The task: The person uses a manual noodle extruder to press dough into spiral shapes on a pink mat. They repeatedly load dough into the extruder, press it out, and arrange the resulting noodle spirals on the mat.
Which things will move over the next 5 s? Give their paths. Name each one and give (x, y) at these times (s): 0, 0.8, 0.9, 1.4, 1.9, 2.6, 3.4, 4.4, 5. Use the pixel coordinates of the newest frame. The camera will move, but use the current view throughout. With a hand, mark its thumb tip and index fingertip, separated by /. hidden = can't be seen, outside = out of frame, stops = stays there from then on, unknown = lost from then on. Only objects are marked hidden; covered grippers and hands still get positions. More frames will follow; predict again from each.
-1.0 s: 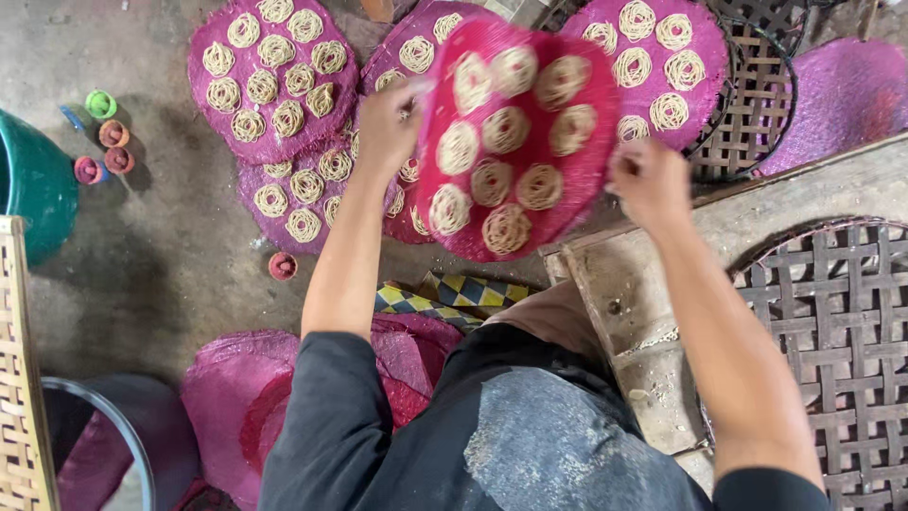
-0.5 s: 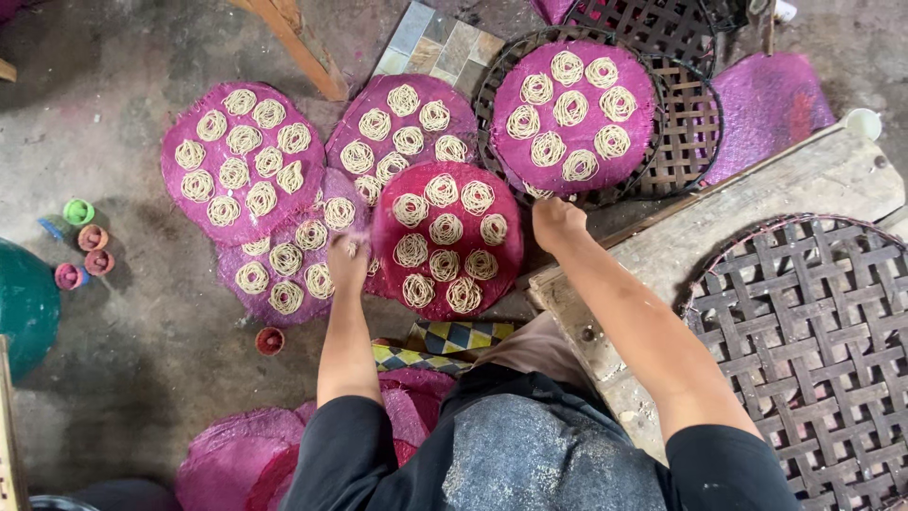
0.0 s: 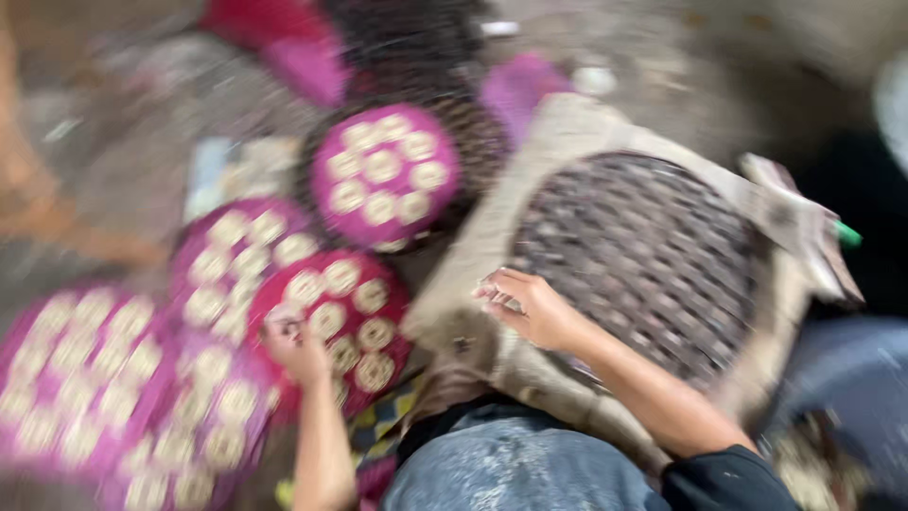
shiny pink-red round mat: hidden outside outside outside (616, 289) (632, 279) stops
wooden hand noodle extruder: (799, 227) (799, 227) (799, 227) (799, 227) (799, 227) (767, 213) (609, 284) (611, 255) (623, 232)
left hand: (297, 311)/(285, 301) (583, 430)/(607, 417) (578, 430)/(602, 416) (579, 392)/(597, 373) (514, 337)/(516, 298) (540, 330)/(541, 306) (500, 185)/(532, 214) (502, 174)/(533, 198) (538, 238)/(538, 222)
right hand: (490, 308)/(482, 295) outside outside outside (590, 359)/(579, 332) (761, 250)/(822, 238) (651, 308)/(637, 343) (646, 279)/(656, 300) (653, 266)/(655, 261)

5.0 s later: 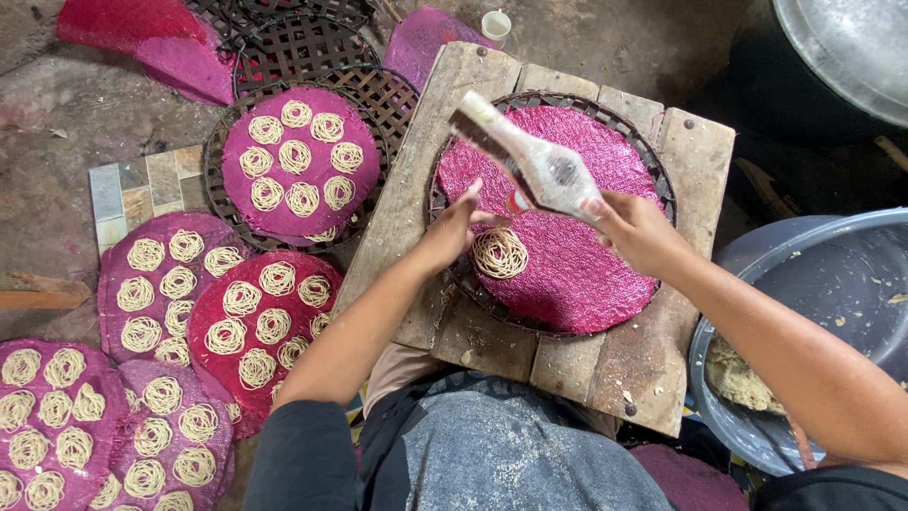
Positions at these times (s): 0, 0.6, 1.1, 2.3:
wooden hand noodle extruder: (553, 173) (516, 153) (513, 137) (554, 139)
left hand: (474, 192)/(475, 176) (415, 68)/(432, 96) (416, 61)/(425, 89) (477, 157)/(484, 172)
right hand: (586, 203)/(593, 198) (558, 170)/(559, 190) (550, 148)/(555, 167) (592, 160)/(583, 185)

